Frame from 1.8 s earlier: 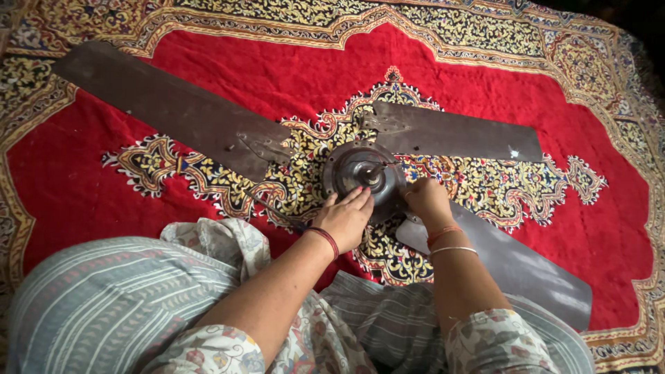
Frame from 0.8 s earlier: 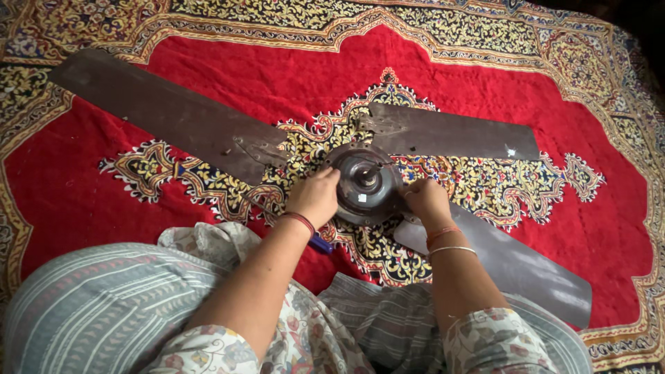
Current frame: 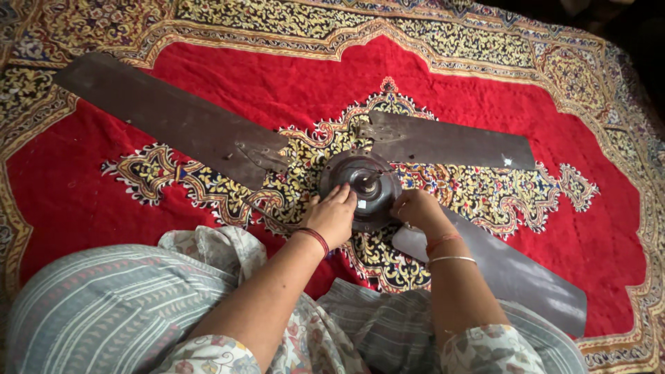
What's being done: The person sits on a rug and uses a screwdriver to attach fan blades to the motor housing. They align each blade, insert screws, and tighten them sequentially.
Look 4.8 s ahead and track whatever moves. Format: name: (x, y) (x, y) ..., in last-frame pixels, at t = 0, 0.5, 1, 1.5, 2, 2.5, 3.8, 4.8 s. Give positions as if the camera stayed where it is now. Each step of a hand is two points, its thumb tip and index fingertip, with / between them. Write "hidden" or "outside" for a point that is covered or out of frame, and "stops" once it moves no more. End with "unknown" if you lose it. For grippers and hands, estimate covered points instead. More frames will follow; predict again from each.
blue-handled screwdriver: (286, 229) (286, 229) (286, 229) (286, 229) (286, 229) (286, 229) (343, 216) (446, 210)
left hand: (347, 215)/(351, 194) (347, 215)/(352, 194) (346, 215)/(351, 193) (349, 215)/(352, 194) (348, 213)/(353, 192) (343, 203)/(341, 189) (337, 227)/(342, 209) (341, 204)/(334, 190)
right hand: (394, 215)/(397, 209) (391, 215)/(402, 213) (396, 205)/(405, 207) (395, 214)/(398, 208) (395, 203)/(402, 210) (394, 200)/(397, 205) (393, 191)/(389, 182) (459, 213)/(460, 198)

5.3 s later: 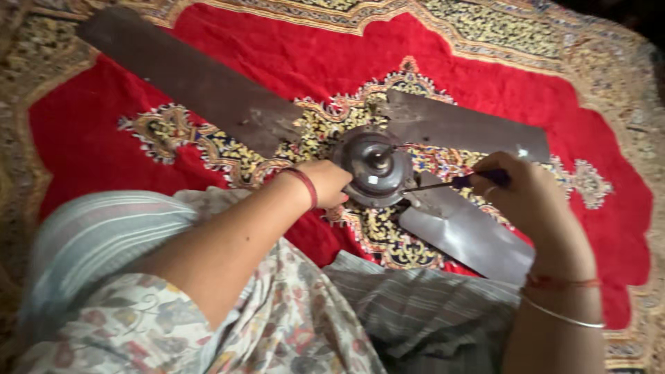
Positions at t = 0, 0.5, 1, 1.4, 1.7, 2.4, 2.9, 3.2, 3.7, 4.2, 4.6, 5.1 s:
blue-handled screwdriver: (462, 182) (454, 181) (449, 179) (451, 178) (454, 179) (457, 175) (470, 158) (459, 165) (459, 167) (460, 162) (460, 157) (478, 141)
left hand: (346, 199)/(341, 189) (345, 201)/(341, 189) (345, 201)/(342, 189) (347, 202)/(342, 188) (347, 202)/(342, 188) (347, 202)/(343, 188) (347, 203)/(342, 190) (348, 203)/(343, 189) (348, 203)/(344, 190) (349, 204)/(345, 189) (348, 204)/(344, 189) (363, 188)/(362, 174)
right hand: (476, 185)/(480, 171) (467, 183)/(468, 168) (458, 185)/(460, 163) (464, 174)/(474, 162) (468, 172)/(477, 162) (469, 171)/(481, 158) (481, 161)/(494, 149) (470, 163)/(482, 152) (469, 165)/(481, 155) (475, 153)/(487, 139) (475, 155)/(490, 135) (498, 132)/(515, 122)

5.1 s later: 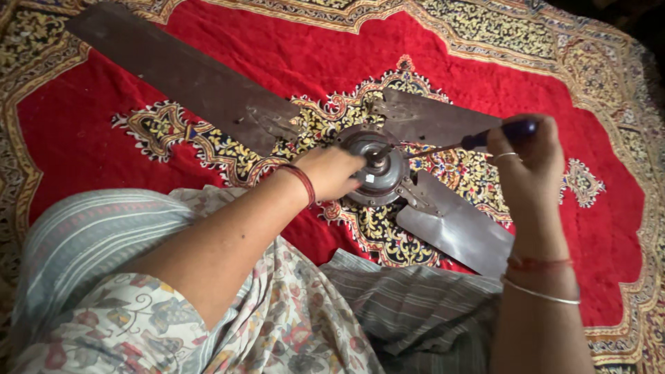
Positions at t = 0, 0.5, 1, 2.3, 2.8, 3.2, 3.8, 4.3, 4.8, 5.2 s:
blue-handled screwdriver: (473, 141) (339, 188) (319, 212) stops
round fan motor housing: (370, 166) (370, 166) (366, 172) (378, 188) stops
brown fan blade with white spot: (453, 122) (453, 122) (453, 122) (453, 122) (453, 122) (453, 122) (446, 116) (390, 86) (381, 77) (359, 76)
brown fan blade: (481, 240) (481, 240) (504, 237) (522, 233) (511, 229) stops
left hand: (357, 186)/(356, 172) (312, 177)/(314, 179) (331, 192)/(324, 178) (336, 171)/(334, 166) (335, 161)/(334, 159) (354, 139)/(351, 133) (374, 125)/(363, 119) (332, 123)/(329, 127) (363, 154)/(356, 153) (363, 159)/(355, 158)
right hand: (492, 132)/(508, 123) (410, 152)/(409, 151) (380, 162)/(384, 155) (427, 169)/(423, 167) (437, 158)/(439, 154) (410, 159)/(414, 152) (410, 161)/(413, 158) (426, 146)/(420, 144) (393, 147)/(392, 151) (387, 146)/(390, 143)

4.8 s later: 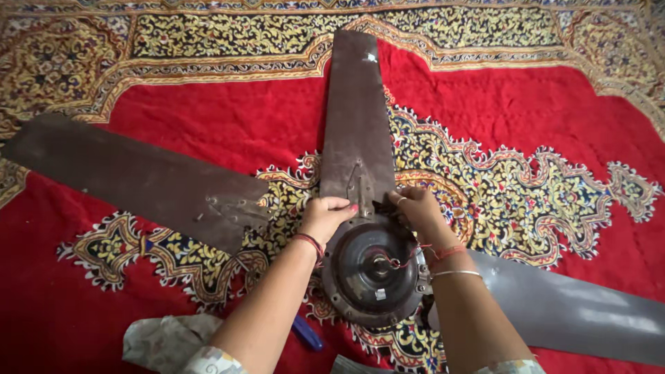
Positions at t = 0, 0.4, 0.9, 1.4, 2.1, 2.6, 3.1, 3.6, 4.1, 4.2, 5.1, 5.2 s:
brown fan blade with white spot: (356, 123) (330, 130) (326, 124) (323, 126) (321, 127) (320, 126) (319, 127) (319, 128) (322, 130) (322, 130) (317, 128) (318, 125)
left hand: (357, 208)/(350, 204) (356, 219)/(348, 216) (325, 200)/(321, 213) (329, 203)/(327, 214) (330, 203)/(328, 214) (330, 203)/(327, 216) (332, 203)/(328, 216) (333, 203)/(328, 215) stops
right hand: (390, 192)/(391, 195) (382, 194)/(387, 187) (381, 194)/(383, 186) (381, 193)/(381, 187) (412, 197)/(413, 192) (379, 217)/(378, 209) (379, 222)/(376, 213) (379, 221)/(378, 215) (375, 220)/(380, 213) (374, 218)/(380, 213) (371, 216)/(378, 211) (373, 216)/(375, 208)

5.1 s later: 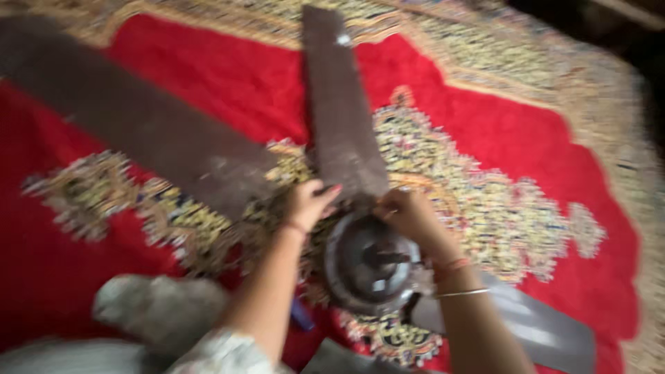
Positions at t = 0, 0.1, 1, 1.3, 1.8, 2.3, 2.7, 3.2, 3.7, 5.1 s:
right hand: (375, 210)/(381, 207) (376, 210)/(379, 203) (375, 211)/(377, 202) (377, 213)/(382, 203) (379, 207)/(386, 203) (379, 208)/(386, 204) (387, 204)/(380, 197) (382, 199)/(375, 194) (371, 206)/(366, 193) (365, 211)/(364, 200)

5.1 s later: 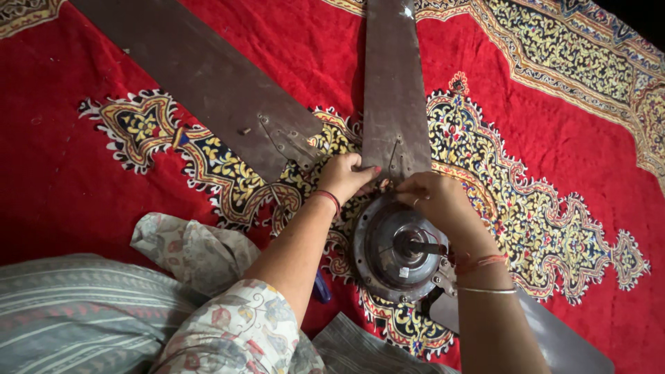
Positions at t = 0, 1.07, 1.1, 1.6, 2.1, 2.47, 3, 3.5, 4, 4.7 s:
brown fan blade with white spot: (395, 85) (393, 83) (393, 83) (396, 85) (384, 79) (381, 84) (379, 79) (389, 82) stops
left hand: (380, 169)/(363, 178) (380, 169)/(363, 178) (380, 169)/(363, 178) (382, 169)/(364, 178) (374, 172)/(361, 175) (363, 173)/(355, 178) (365, 169)/(354, 172) (377, 169)/(352, 176) stops
right hand: (400, 200)/(401, 188) (399, 200)/(402, 187) (399, 200)/(401, 187) (400, 197)/(407, 192) (391, 194)/(399, 186) (389, 194)/(392, 185) (388, 199)/(388, 189) (392, 194)/(402, 188) (393, 195)/(399, 187) (416, 194)/(417, 184)

